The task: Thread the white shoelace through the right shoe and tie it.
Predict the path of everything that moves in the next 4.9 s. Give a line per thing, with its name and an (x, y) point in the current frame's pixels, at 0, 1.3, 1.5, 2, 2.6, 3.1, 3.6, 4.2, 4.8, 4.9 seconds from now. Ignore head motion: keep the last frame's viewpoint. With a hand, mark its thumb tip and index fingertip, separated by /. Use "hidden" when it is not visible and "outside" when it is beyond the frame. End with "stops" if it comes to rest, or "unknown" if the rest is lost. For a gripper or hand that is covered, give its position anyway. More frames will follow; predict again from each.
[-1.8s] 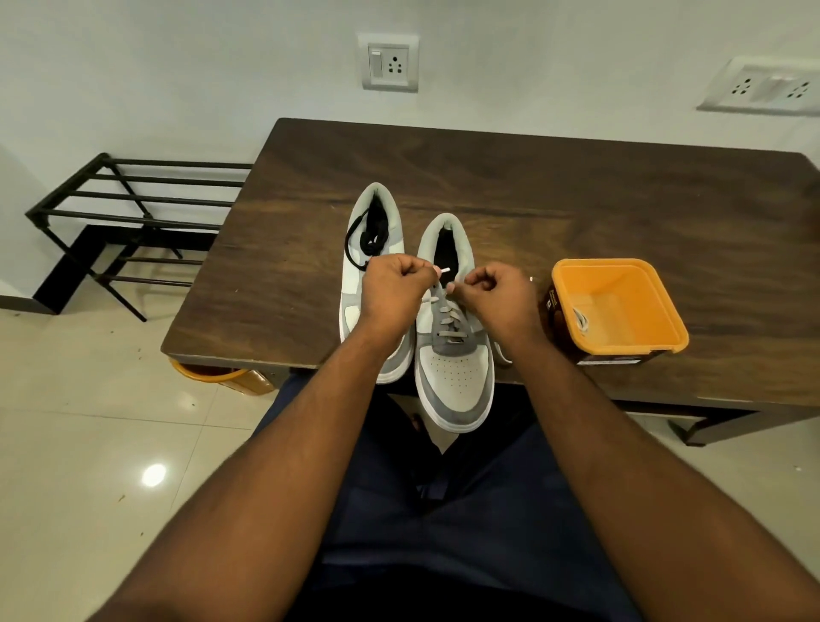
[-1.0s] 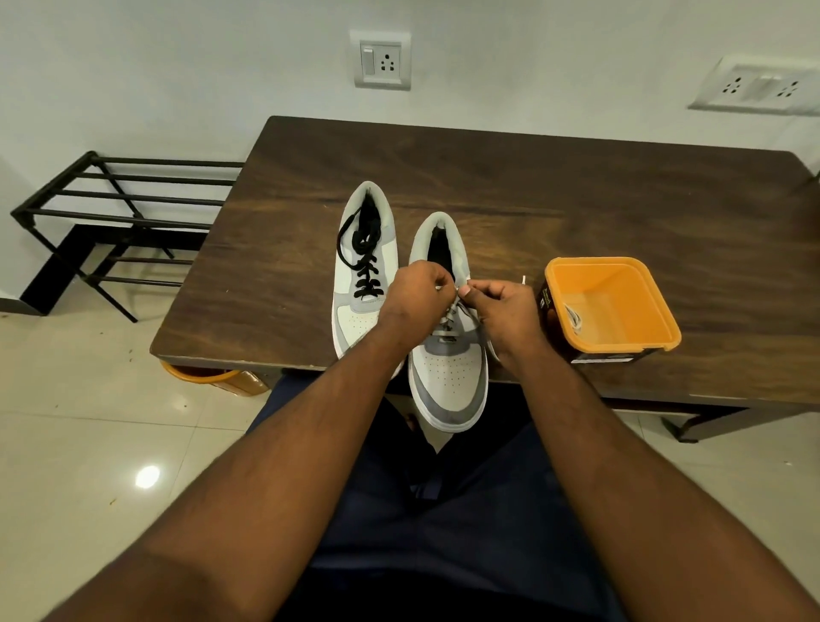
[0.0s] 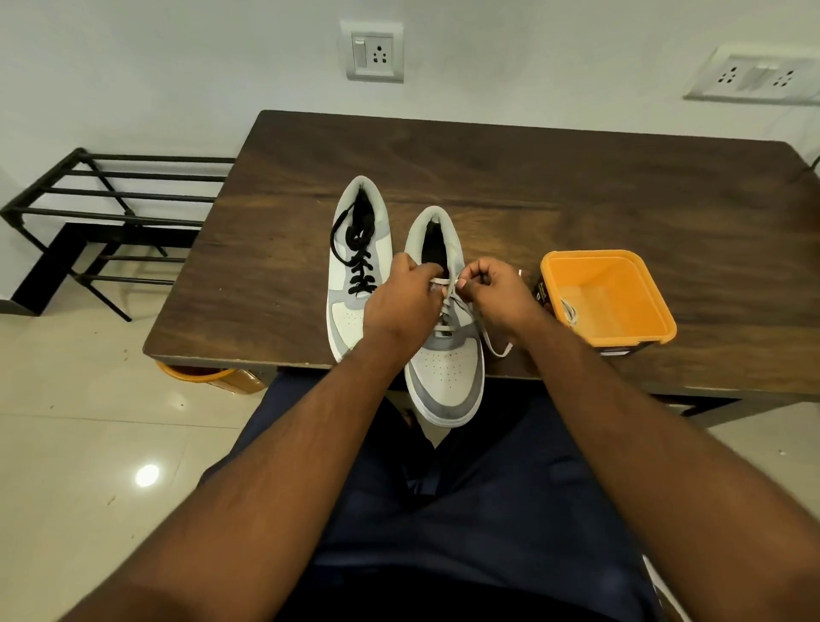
white shoelace: (451, 294) (450, 292) (447, 296) (449, 292) (452, 297) (446, 302) (442, 308) (438, 294) stops
left hand: (440, 283)/(439, 269) (449, 308)/(411, 258) (449, 306)/(415, 259) (448, 305)/(416, 257) (438, 298)/(403, 257) (432, 315)/(449, 316) (432, 315)/(438, 326) (429, 291)/(401, 238) (417, 292)/(418, 257) (418, 292)/(417, 257)
right hand: (461, 282)/(459, 282) (480, 272)/(476, 257) (457, 286)/(455, 281) (470, 270)/(465, 249) (459, 325)/(468, 332) (442, 273)/(429, 281) (452, 312)/(443, 290) (432, 316)/(425, 303) (443, 270)/(436, 271) (441, 268)/(433, 270)

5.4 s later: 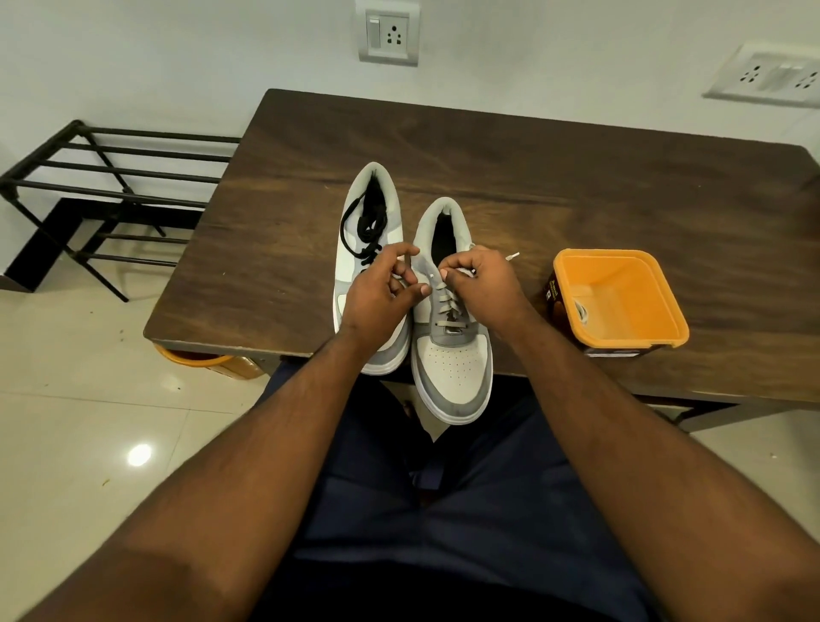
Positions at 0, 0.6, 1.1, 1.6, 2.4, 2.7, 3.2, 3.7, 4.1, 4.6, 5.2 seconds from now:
white shoelace: (446, 291) (440, 282) (446, 287) (446, 288) (447, 285) (448, 285) (448, 283) (463, 245) (456, 260) (453, 271) (448, 275)
left hand: (427, 285)/(419, 253) (373, 266)/(380, 269) (416, 274)/(413, 275) (424, 280)/(422, 269) (407, 270)/(407, 268) (415, 271)/(421, 303) (405, 272)/(409, 277) (451, 238)/(468, 236) (448, 259)/(447, 242) (462, 277)/(465, 263) (390, 269)/(382, 255)
right hand: (444, 269)/(436, 273) (446, 282)/(440, 264) (472, 280)/(443, 271) (463, 278)/(447, 264) (466, 277)/(451, 268) (485, 272)/(479, 295) (491, 271)/(493, 268) (469, 248)/(465, 233) (471, 246)/(469, 250) (459, 266)/(454, 270) (477, 276)/(470, 255)

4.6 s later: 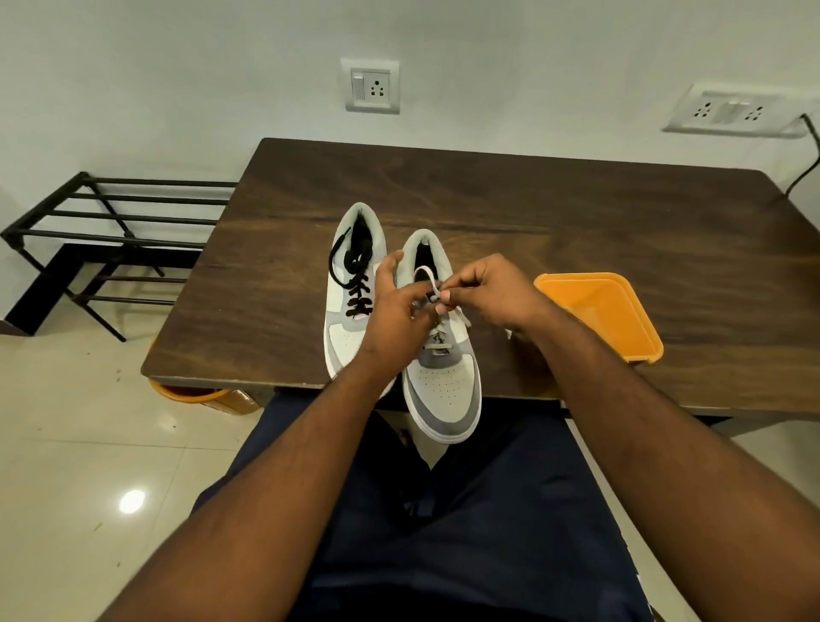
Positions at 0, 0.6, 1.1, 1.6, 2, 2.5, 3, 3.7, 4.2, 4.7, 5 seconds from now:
left hand: (444, 305)/(446, 292) (376, 299)/(369, 287) (398, 306)/(397, 315) (415, 261)/(428, 274) (416, 264)/(425, 270) (417, 281)/(432, 266) (430, 283)/(429, 260) (437, 299)/(424, 256) (440, 296)/(430, 258) (432, 280)/(435, 282) (430, 295)/(428, 277)
right hand: (440, 294)/(436, 298) (459, 303)/(452, 283) (478, 299)/(472, 313) (451, 265)/(449, 278) (450, 267)/(444, 273) (445, 281)/(441, 262) (448, 285)/(457, 238) (444, 301)/(447, 247) (444, 310)/(435, 286) (443, 300)/(442, 289) (449, 299)/(453, 304)

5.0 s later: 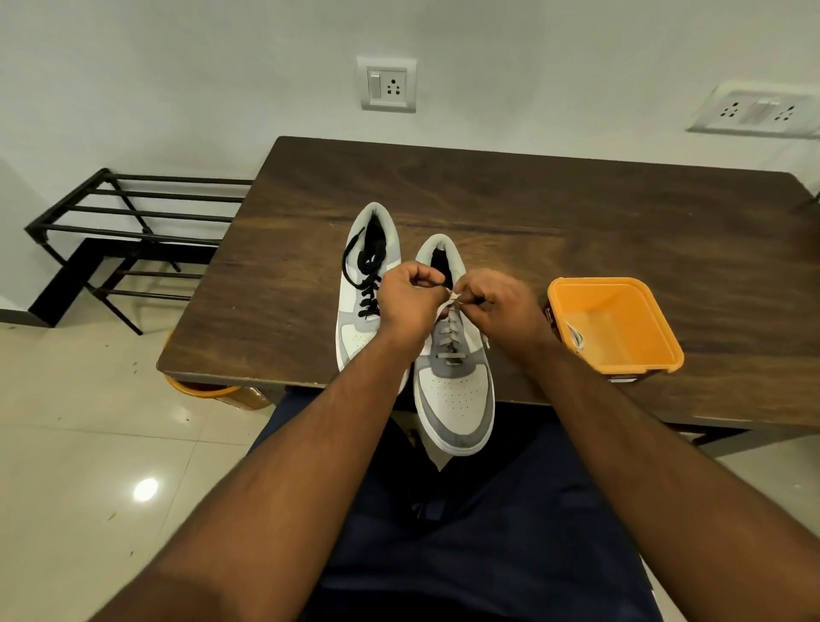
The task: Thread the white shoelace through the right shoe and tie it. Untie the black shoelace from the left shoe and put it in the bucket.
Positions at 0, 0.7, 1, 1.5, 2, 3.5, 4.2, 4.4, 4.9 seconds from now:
white and grey sneaker with white lace: (451, 348) (451, 348) (451, 348) (451, 348) (451, 348) (457, 169) (460, 160) (459, 170) (459, 170)
white shoelace: (451, 304) (446, 304) (446, 308) (448, 307) (450, 305) (462, 149) stops
white and grey sneaker with black lace: (372, 304) (372, 304) (372, 304) (372, 304) (372, 304) (372, 304) (372, 304) (373, 315) (446, 353)
left hand: (443, 298)/(442, 280) (446, 294)/(430, 314) (438, 312)/(430, 323) (407, 327)/(404, 341) (414, 335)/(397, 332) (435, 193)/(427, 169) (404, 162)/(396, 150) (351, 221)/(362, 237) (424, 294)/(405, 282)
right hand: (462, 303)/(466, 307) (446, 303)/(458, 290) (454, 298)/(468, 290) (479, 294)/(494, 291) (483, 294)/(493, 289) (460, 179)/(464, 166) (448, 191)/(450, 179) (416, 244)/(415, 246) (467, 313)/(472, 289)

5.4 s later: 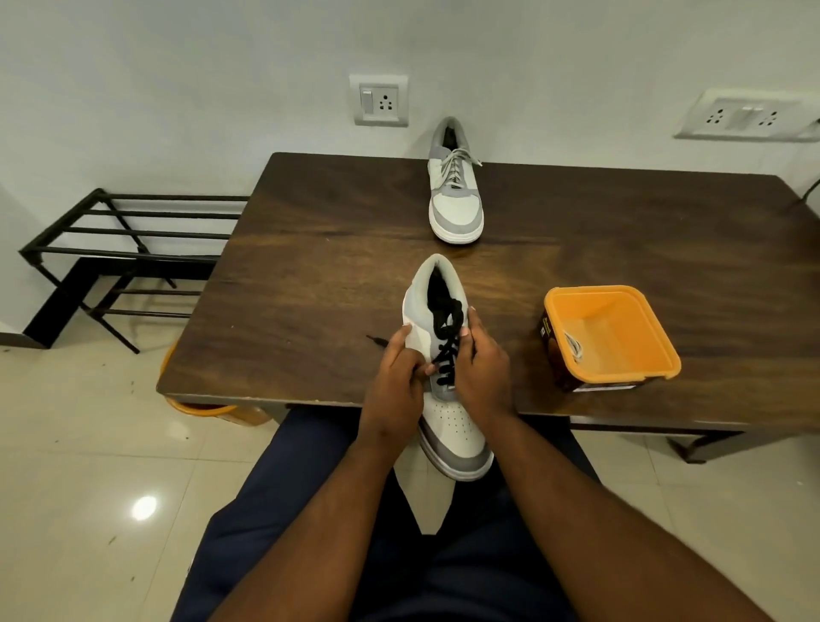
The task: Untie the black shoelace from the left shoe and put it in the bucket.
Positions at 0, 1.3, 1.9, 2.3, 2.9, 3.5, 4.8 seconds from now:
black shoelace: (446, 337) (432, 340) (431, 346) (425, 338) (438, 339) (452, 307) (437, 345)
left hand: (421, 362)/(419, 373) (285, 359)/(293, 358) (416, 354)/(417, 351) (306, 354)/(307, 353) (445, 355)/(415, 322) (447, 351)/(435, 308) (432, 345)/(422, 324)
right hand: (466, 329)/(470, 306) (444, 340)/(450, 323) (445, 336)/(455, 327) (445, 337)/(448, 342) (442, 320)/(440, 311) (499, 48)/(500, 50) (445, 324)/(438, 319)

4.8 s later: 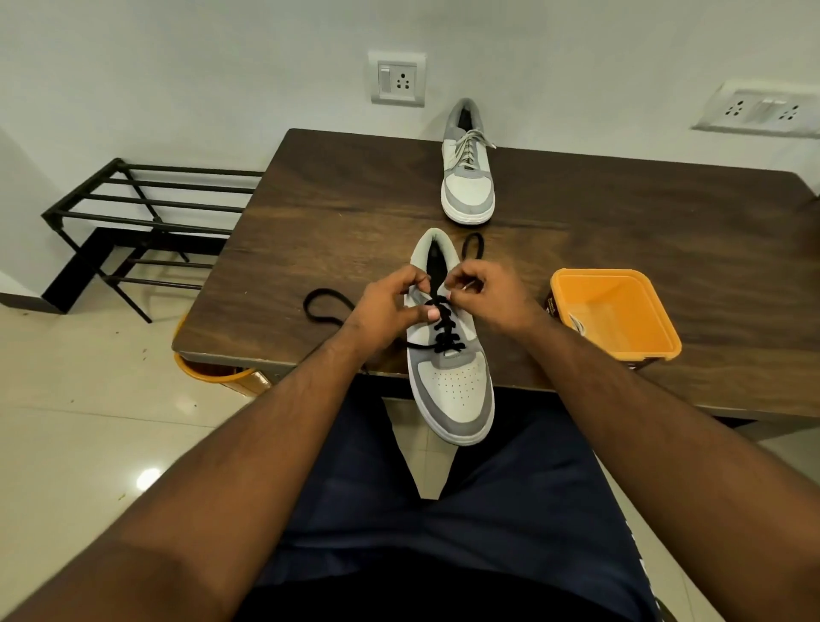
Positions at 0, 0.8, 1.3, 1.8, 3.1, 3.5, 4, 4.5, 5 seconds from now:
black shoelace: (443, 317) (449, 314) (446, 301) (443, 295) (448, 311) (437, 320) stops
left hand: (438, 315)/(430, 294) (442, 318)/(429, 302) (420, 264)/(431, 283) (324, 207)/(319, 222) (447, 321)/(418, 295) (439, 318)/(419, 283) stops
right hand: (452, 295)/(445, 290) (466, 286)/(460, 287) (456, 292)/(456, 285) (516, 209)/(523, 192) (454, 301)/(456, 303) (433, 300)/(425, 305) (449, 296)/(448, 305) (438, 304)/(442, 293) (444, 286)/(449, 285)

